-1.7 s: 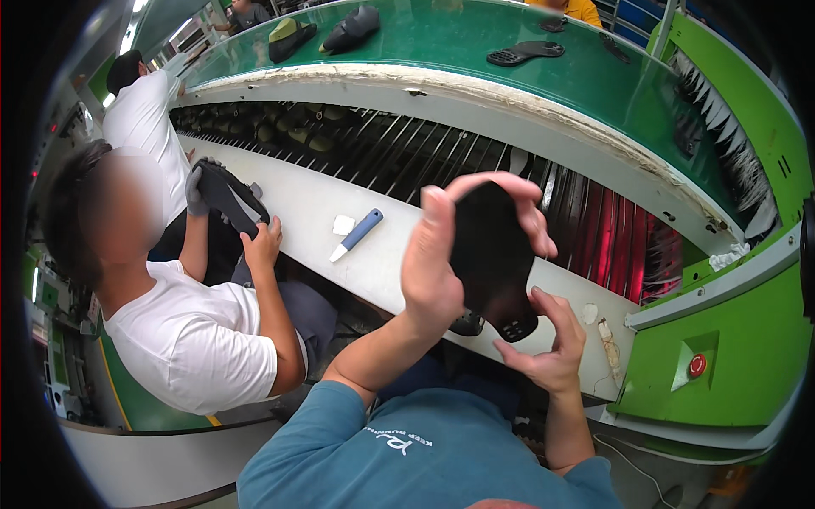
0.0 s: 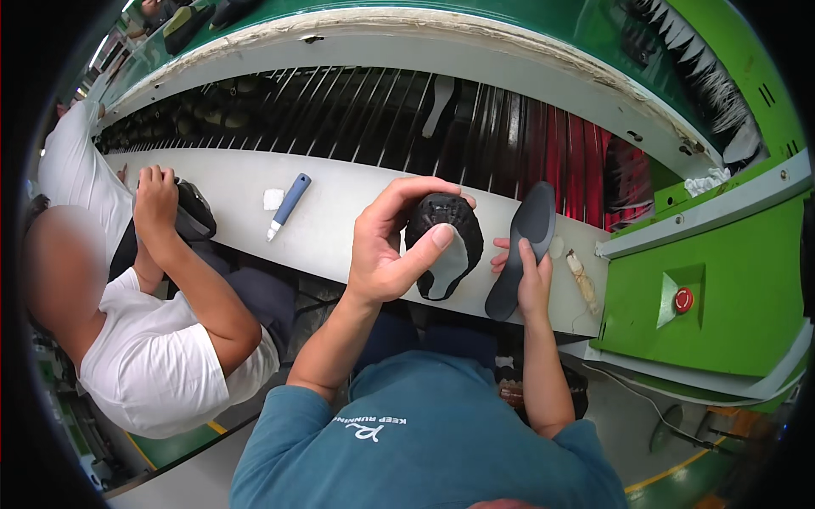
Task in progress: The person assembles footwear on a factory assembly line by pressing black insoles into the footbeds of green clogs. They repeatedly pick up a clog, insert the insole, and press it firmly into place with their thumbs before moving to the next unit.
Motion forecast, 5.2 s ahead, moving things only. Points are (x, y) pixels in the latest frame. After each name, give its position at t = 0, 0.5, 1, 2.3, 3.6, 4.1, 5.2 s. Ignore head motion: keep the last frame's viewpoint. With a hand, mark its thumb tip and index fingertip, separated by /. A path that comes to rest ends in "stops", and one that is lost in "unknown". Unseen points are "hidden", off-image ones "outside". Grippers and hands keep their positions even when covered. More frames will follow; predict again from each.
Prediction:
black and olive-green shoe: (444, 244) (439, 248) (446, 244) (468, 255) (476, 245) stops
black rubber sole: (523, 249) (516, 244) (510, 263) stops
tape-wrapped awl tool: (581, 280) (581, 280) (581, 274) (573, 224) (600, 150) (624, 171) (600, 168)
left hand: (450, 230)/(450, 186) (449, 228)/(450, 195) (455, 222)/(452, 197) (492, 232)/(504, 195) (486, 213)/(489, 180) (491, 221)/(497, 182) (494, 228)/(489, 189)
right hand: (525, 238)/(512, 232) (514, 239)/(526, 229) (570, 264)/(578, 259) (715, 182)/(700, 96) (682, 160)/(576, 154) (702, 180)/(612, 180) (687, 173)/(599, 176)

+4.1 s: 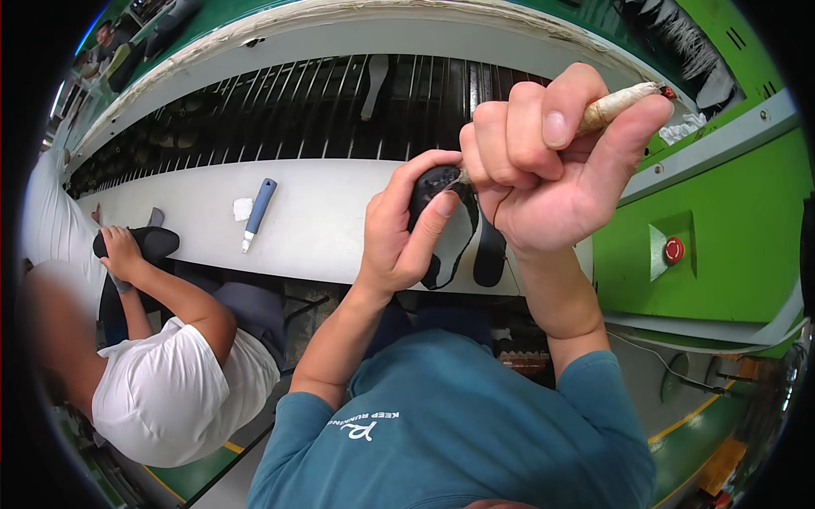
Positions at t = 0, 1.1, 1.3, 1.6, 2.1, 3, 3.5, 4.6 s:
black and olive-green shoe: (446, 227) (435, 223) (439, 217) (452, 236) (430, 228) (426, 235) (419, 223) (416, 237)
black rubber sole: (490, 252) (490, 252) (490, 252) (490, 252) (490, 252) (471, 205) (392, 276) (435, 275)
tape-wrapped awl tool: (576, 125) (553, 129) (547, 123) (556, 112) (565, 232) (570, 241) stops
left hand: (449, 197)/(449, 156) (453, 204)/(441, 164) (456, 210)/(450, 174) (468, 227)/(479, 198) (448, 217)/(470, 199) (444, 215)/(434, 178) (442, 201)/(433, 161) (424, 236)/(440, 184)
right hand: (673, 125)/(565, 136) (654, 119)/(551, 134) (635, 116)/(528, 136) (629, 90)/(557, 113) (557, 231)/(572, 214) (491, 186)/(500, 176) (491, 230)/(492, 228) (446, 249)/(451, 261)

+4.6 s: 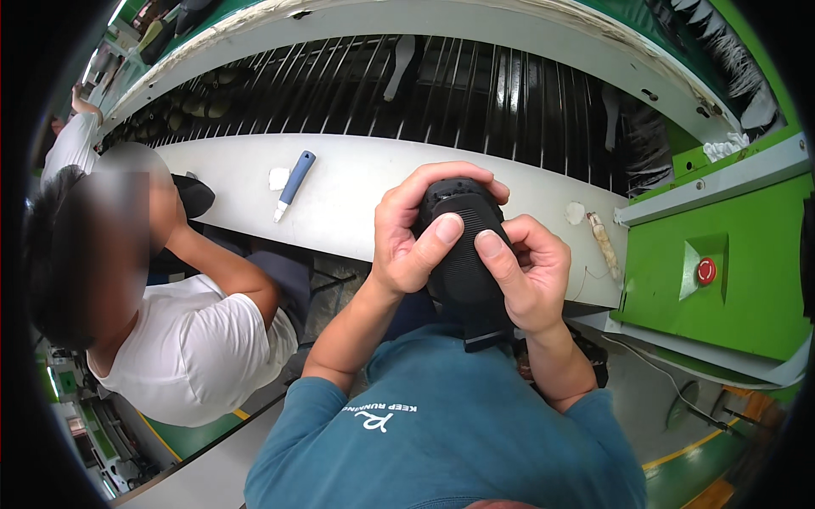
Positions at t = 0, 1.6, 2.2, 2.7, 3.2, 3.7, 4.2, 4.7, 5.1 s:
black and olive-green shoe: (452, 223) (458, 215) (469, 218) (465, 228) (482, 221) (472, 213) (470, 191) (474, 189) (483, 201)
black rubber sole: (469, 265) (482, 258) (499, 270) (494, 288) (381, 375) (424, 315) (458, 224) (441, 209) (488, 217)
left hand: (460, 223)/(482, 172) (455, 210)/(480, 167) (467, 210)/(494, 173) (481, 224)/(504, 195) (507, 213)/(515, 190) (444, 127)/(514, 132) (427, 109)/(490, 124) (435, 105)/(493, 123) (466, 159)/(477, 139)
right hand: (481, 239)/(484, 251) (484, 227)/(485, 239) (492, 233)/(497, 247) (496, 245)/(505, 260) (505, 237)/(512, 247) (487, 184)/(504, 188) (473, 138)/(494, 149) (476, 134)/(496, 145) (480, 171)/(497, 173)

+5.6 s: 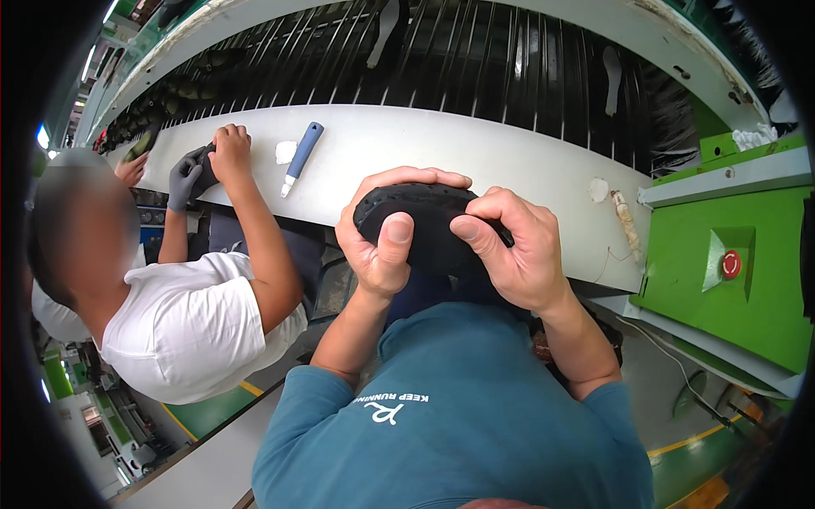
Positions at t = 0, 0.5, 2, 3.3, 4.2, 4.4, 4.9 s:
black and olive-green shoe: (423, 210) (420, 235) (497, 248) (469, 167) (476, 162) (452, 136) (449, 141)
black rubber sole: (436, 239) (430, 265) (518, 270) (513, 210) (530, 225) (494, 174) (465, 164)
left hand: (409, 218)/(424, 168) (404, 249)/(417, 208) (504, 279)/(527, 209) (451, 150)/(426, 120) (511, 162)/(472, 87) (475, 126)/(449, 69) (364, 104)/(433, 71)
right hand: (451, 229)/(470, 222) (435, 252)/(461, 247) (530, 254)/(549, 262) (488, 182)/(521, 143) (481, 217)/(529, 186) (456, 195)/(504, 148) (429, 170)/(476, 117)

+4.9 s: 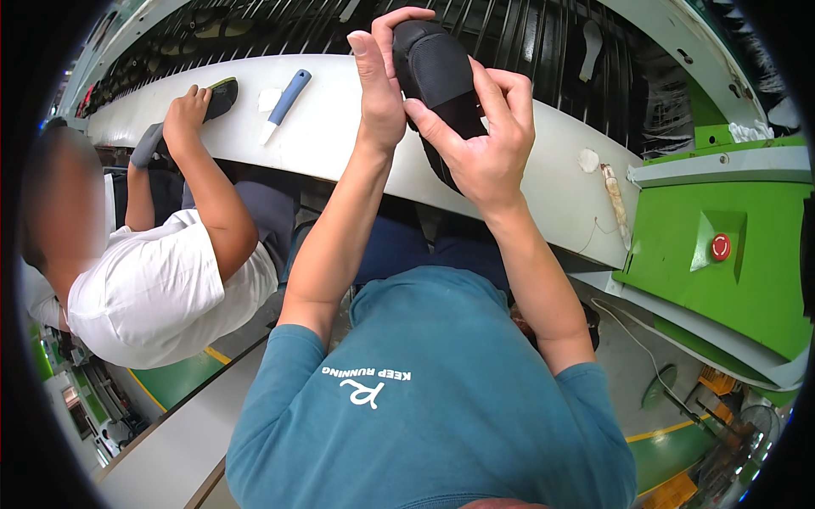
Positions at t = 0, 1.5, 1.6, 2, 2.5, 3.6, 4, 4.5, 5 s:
black and olive-green shoe: (433, 83) (426, 94) (426, 98) (433, 123) (422, 129) (413, 164) (422, 168) (437, 156) (446, 145)
black rubber sole: (448, 108) (449, 121) (448, 124) (458, 169) (449, 166) (414, 192) (423, 200) (438, 185) (447, 143)
left hand: (345, 36)/(423, 14) (440, 83)/(419, 38) (438, 86)/(418, 39) (439, 143)/(411, 57) (423, 166)/(389, 69) (383, 181)/(363, 146) (419, 194)/(360, 149) (421, 167)/(369, 124) (461, 182)/(411, 134)
right hand: (408, 112)/(465, 62) (415, 143)/(459, 73) (416, 147)/(458, 74) (457, 138)/(471, 127) (431, 145)/(457, 105) (437, 194)/(459, 170) (455, 197)/(474, 183) (480, 175)/(483, 149) (474, 172)/(492, 148)

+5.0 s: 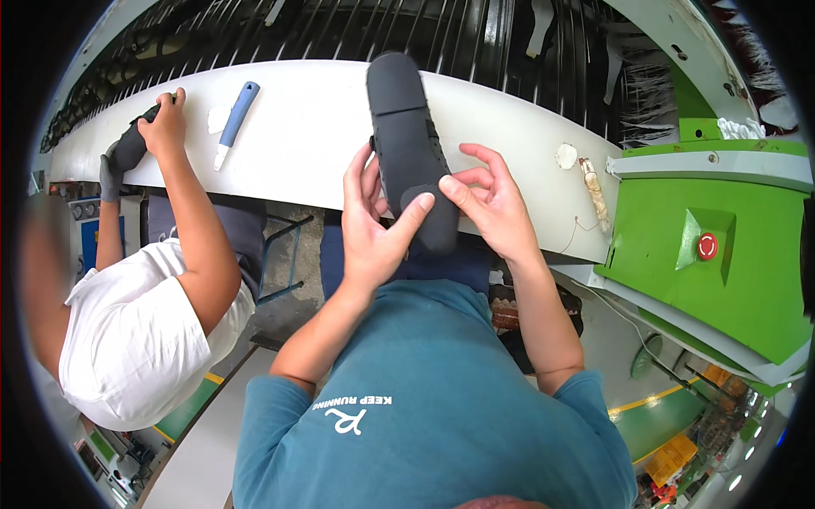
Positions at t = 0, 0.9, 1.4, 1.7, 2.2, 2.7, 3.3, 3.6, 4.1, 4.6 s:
black and olive-green shoe: (410, 155) (418, 165) (413, 155) (432, 134) (461, 138) (415, 153) (408, 225) (387, 198) (133, 20) hidden
black rubber sole: (411, 153) (424, 193) (419, 173) (440, 154) (490, 173) (437, 183) (424, 252) (404, 222) (199, 7) hidden
left hand: (430, 199)/(370, 146) (400, 193)/(394, 162) (349, 147)/(354, 150) (366, 142)/(361, 153) (488, 221)/(508, 63) (443, 220)/(422, 82) (452, 287)/(405, 185) (446, 244)/(391, 165) unknown
right hand: (443, 184)/(460, 151) (433, 171)/(446, 148) (443, 110)/(453, 101) (531, 63)/(489, 65) (685, 127)/(439, 9) (646, 117)/(357, 34) (587, 367)/(361, 191) (476, 273)/(401, 105) unknown

